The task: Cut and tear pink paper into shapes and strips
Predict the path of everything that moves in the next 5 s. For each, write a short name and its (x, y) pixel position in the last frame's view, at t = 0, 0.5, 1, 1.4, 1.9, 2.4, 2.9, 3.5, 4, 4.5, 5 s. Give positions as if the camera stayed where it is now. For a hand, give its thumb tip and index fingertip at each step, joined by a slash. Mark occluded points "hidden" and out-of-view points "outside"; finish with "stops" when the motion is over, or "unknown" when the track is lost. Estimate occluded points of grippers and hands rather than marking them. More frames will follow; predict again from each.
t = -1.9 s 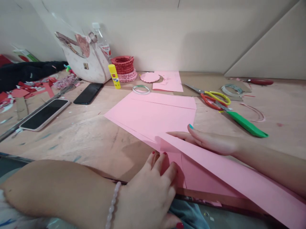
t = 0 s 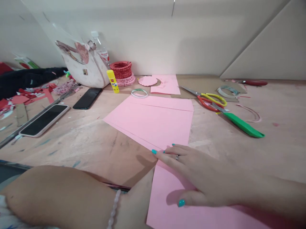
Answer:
right hand: (175, 208)/(153, 156) (174, 152)/(182, 159) (170, 116)/(167, 113) (189, 154)/(176, 137) (204, 139)/(195, 141) (199, 115)/(189, 117) (172, 129)/(163, 125) (178, 122)/(166, 120) (175, 132)/(164, 126) (174, 142)/(163, 126) (174, 145)/(163, 127)

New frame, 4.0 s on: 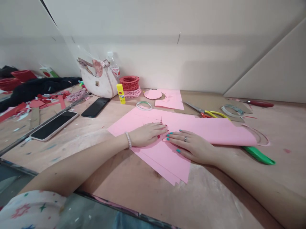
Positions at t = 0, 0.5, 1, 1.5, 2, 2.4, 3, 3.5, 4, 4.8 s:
left hand: (159, 135)/(168, 131) (160, 136)/(168, 132) (156, 133)/(163, 127) (156, 132)/(163, 127) (157, 132)/(165, 127) (157, 132)/(165, 128) (156, 132)/(164, 127) (157, 132)/(165, 128) (158, 132)/(165, 129) (142, 117)/(145, 115)
right hand: (178, 149)/(166, 141) (176, 159)/(166, 141) (176, 163)/(165, 142) (175, 163)/(165, 142) (175, 162)/(165, 142) (175, 162)/(165, 142) (175, 162)/(165, 142) (174, 162)/(165, 142) (169, 165)/(161, 141) (168, 163)/(162, 141)

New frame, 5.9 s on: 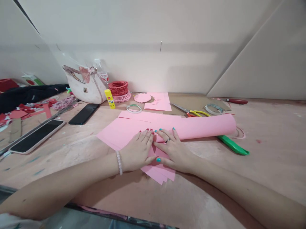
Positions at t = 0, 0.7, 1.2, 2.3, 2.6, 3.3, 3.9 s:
left hand: (160, 159)/(154, 135) (156, 154)/(153, 135) (145, 132)/(145, 122) (145, 136)/(148, 125) (145, 136)/(148, 126) (147, 137)/(153, 128) (148, 139)/(154, 128)
right hand: (156, 160)/(153, 144) (156, 156)/(153, 144) (156, 158)/(152, 145) (154, 174)/(145, 155) (154, 174)/(145, 155) (153, 174)/(146, 156) (155, 168)/(148, 157)

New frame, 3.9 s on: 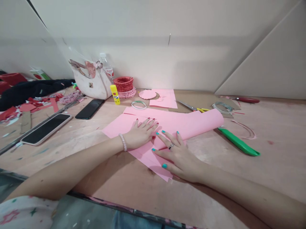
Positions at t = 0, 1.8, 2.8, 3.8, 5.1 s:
left hand: (153, 136)/(159, 125) (153, 135)/(165, 127) (163, 165)/(174, 148) (158, 146)/(165, 144) (164, 166)/(170, 145)

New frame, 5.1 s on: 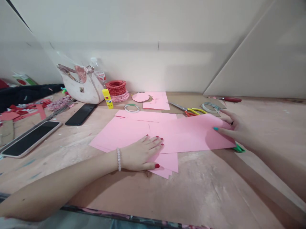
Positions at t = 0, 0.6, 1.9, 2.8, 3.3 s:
left hand: (159, 167)/(164, 146) (160, 173)/(167, 148) (154, 140)/(154, 134) (151, 131)/(149, 137) (152, 132)/(150, 137)
right hand: (213, 126)/(218, 110) (175, 130)/(170, 119) (178, 131)/(182, 123) (175, 134)/(181, 128) (175, 134)/(183, 129)

